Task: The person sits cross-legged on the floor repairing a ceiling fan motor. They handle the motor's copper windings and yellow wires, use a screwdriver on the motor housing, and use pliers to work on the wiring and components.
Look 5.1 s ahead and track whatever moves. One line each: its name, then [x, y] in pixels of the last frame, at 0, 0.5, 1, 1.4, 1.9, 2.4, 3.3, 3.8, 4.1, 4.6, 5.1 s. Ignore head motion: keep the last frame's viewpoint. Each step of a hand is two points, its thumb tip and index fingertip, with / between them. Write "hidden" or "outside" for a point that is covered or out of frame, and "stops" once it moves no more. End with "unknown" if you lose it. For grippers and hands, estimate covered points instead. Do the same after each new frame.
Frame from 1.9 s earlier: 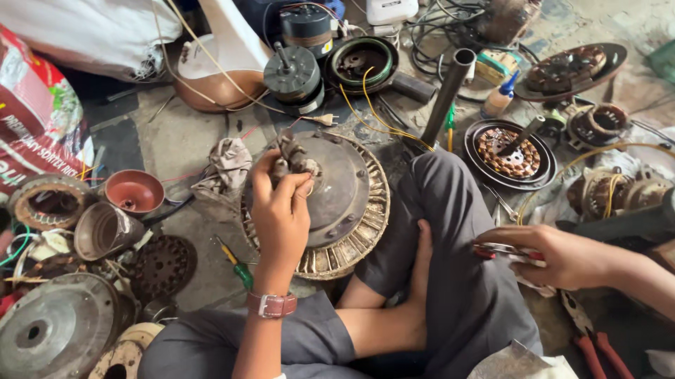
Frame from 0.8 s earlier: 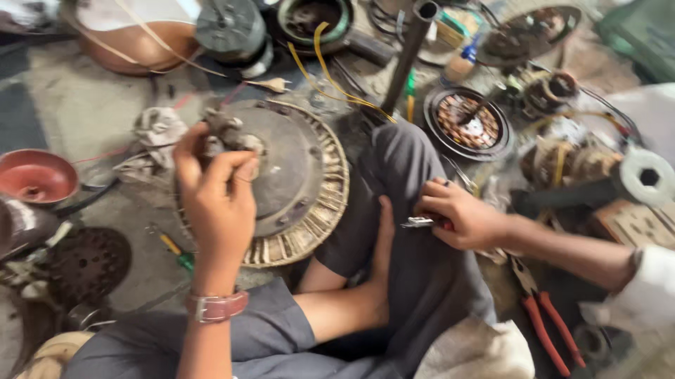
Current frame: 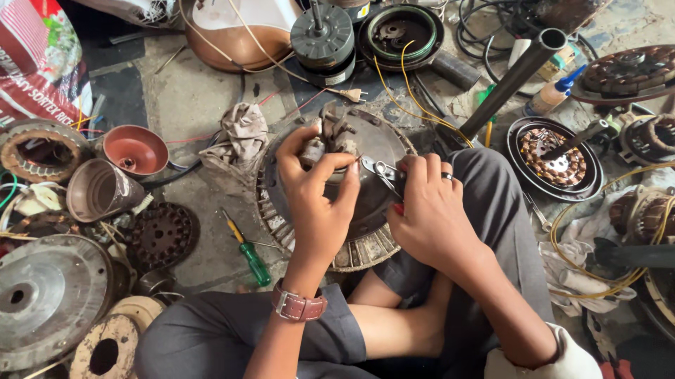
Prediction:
red-handled wire stripper: [390, 177] [379, 178] [378, 181] [375, 184] [381, 186] [413, 226] [442, 220] stops
right hand: [398, 208]/[406, 163] [393, 206]/[403, 165] [396, 204]/[407, 174] [396, 204]/[402, 177] [392, 207]/[401, 178] [423, 184]/[425, 177] [417, 199]/[419, 171] [381, 171]/[372, 158] [427, 148]/[425, 130] [374, 163]/[369, 150] [379, 167]/[380, 146]

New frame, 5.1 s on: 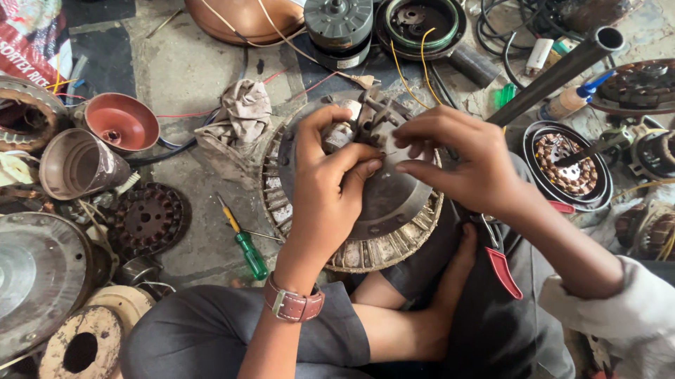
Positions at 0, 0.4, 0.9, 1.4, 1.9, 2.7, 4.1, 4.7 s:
left hand: [376, 166]/[372, 156] [374, 169]/[373, 154] [380, 168]/[368, 162] [376, 165]/[361, 165] [381, 159]/[365, 164] [380, 161]/[362, 164] [378, 158]/[364, 162] [379, 173]/[365, 169]
right hand: [404, 164]/[408, 141] [395, 154]/[395, 141] [428, 129]/[423, 147] [411, 164]/[410, 150] [408, 180]/[401, 156] [415, 186]/[403, 162] [418, 179]/[405, 160] [401, 166]/[391, 150]

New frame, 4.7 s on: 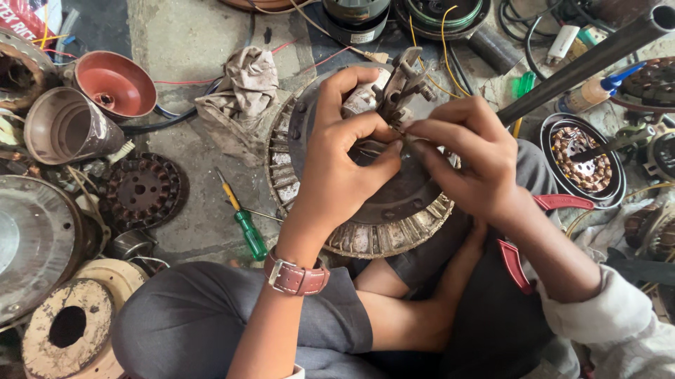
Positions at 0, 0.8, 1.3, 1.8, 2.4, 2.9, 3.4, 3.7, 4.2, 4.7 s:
left hand: [399, 153]/[385, 147] [396, 154]/[385, 147] [394, 158]/[383, 149] [395, 147]/[382, 144] [394, 147]/[383, 140] [393, 152]/[384, 143] [394, 152]/[387, 140] [391, 156]/[382, 144] [393, 144]/[380, 143] [395, 135]/[382, 137]
right hand: [421, 148]/[414, 128] [426, 153]/[426, 129] [418, 141]/[413, 129] [484, 81]/[478, 142] [413, 135]/[413, 118] [420, 130]/[431, 129] [417, 138]/[416, 123] [424, 134]/[416, 121] [472, 120]/[461, 149] [460, 140]/[452, 157]

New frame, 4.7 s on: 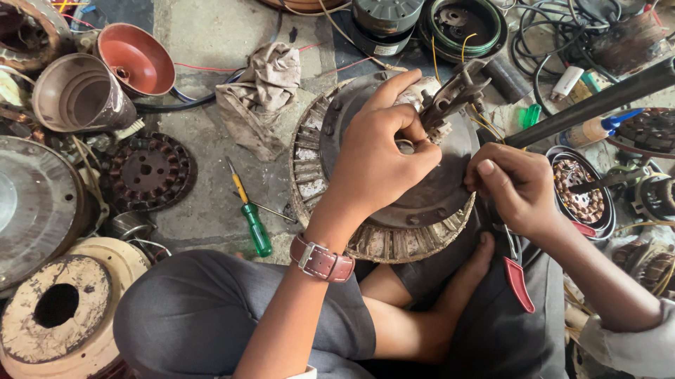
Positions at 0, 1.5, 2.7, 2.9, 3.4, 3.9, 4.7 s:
left hand: [428, 146]/[415, 146] [427, 147]/[417, 144] [432, 152]/[422, 150] [429, 150]/[416, 148] [426, 146]/[417, 145] [384, 148]/[379, 147] [398, 151]/[393, 145]
right hand: [484, 159]/[473, 175] [479, 163]/[471, 179] [477, 165]/[471, 178] [477, 167]/[470, 177] [486, 174]/[480, 183] [564, 323]/[564, 319] [515, 213]/[535, 184]

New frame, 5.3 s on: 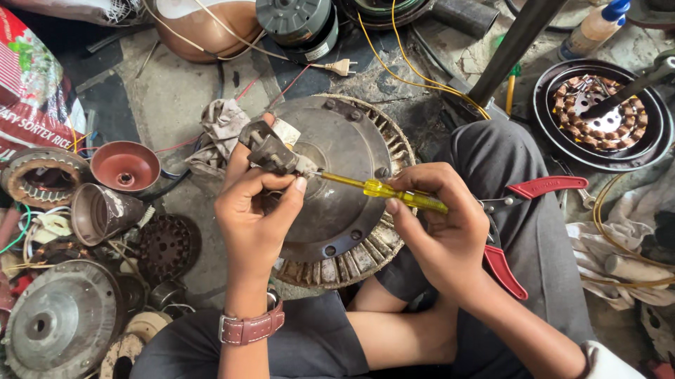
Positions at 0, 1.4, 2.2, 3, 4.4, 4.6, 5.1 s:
yellow tester screwdriver: [386, 191] [406, 141] [401, 142] [399, 145] [413, 197] [409, 206] [428, 199]
left hand: [302, 183]/[295, 183] [320, 161]/[308, 167] [323, 162]/[300, 168] [310, 179]/[300, 176] [320, 177]/[305, 170] [319, 179]/[307, 171] [315, 182]/[299, 181]
right hand: [392, 202]/[401, 181] [435, 126]/[433, 103] [418, 150]/[442, 100] [423, 150]/[426, 131] [348, 165]/[342, 140] [338, 166]/[342, 151] [365, 130]/[375, 135]

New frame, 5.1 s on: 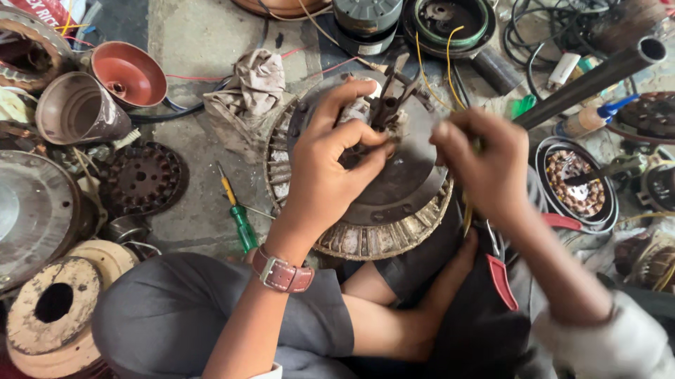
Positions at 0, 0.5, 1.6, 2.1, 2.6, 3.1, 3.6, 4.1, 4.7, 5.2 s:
yellow tester screwdriver: [467, 202] [430, 205] [430, 206] [464, 257] [450, 311] [455, 153] [444, 162] [448, 158] [451, 142] [457, 141]
left hand: [388, 152]/[377, 145] [386, 151]/[374, 147] [386, 146]/[373, 135] [386, 142]/[376, 137] [384, 148]/[380, 137] [374, 150]/[368, 138] [372, 152]/[370, 140] [369, 152]/[365, 140] [373, 152]/[339, 101] [374, 147]/[344, 86]
right hand: [434, 126]/[436, 134] [394, 177]/[399, 137] [397, 169]/[394, 130] [489, 178]/[475, 179] [453, 266]/[436, 263] [471, 154]/[513, 129] [448, 171]/[496, 142] [460, 162]/[493, 137] [460, 142]/[472, 121] [465, 140]/[474, 113]

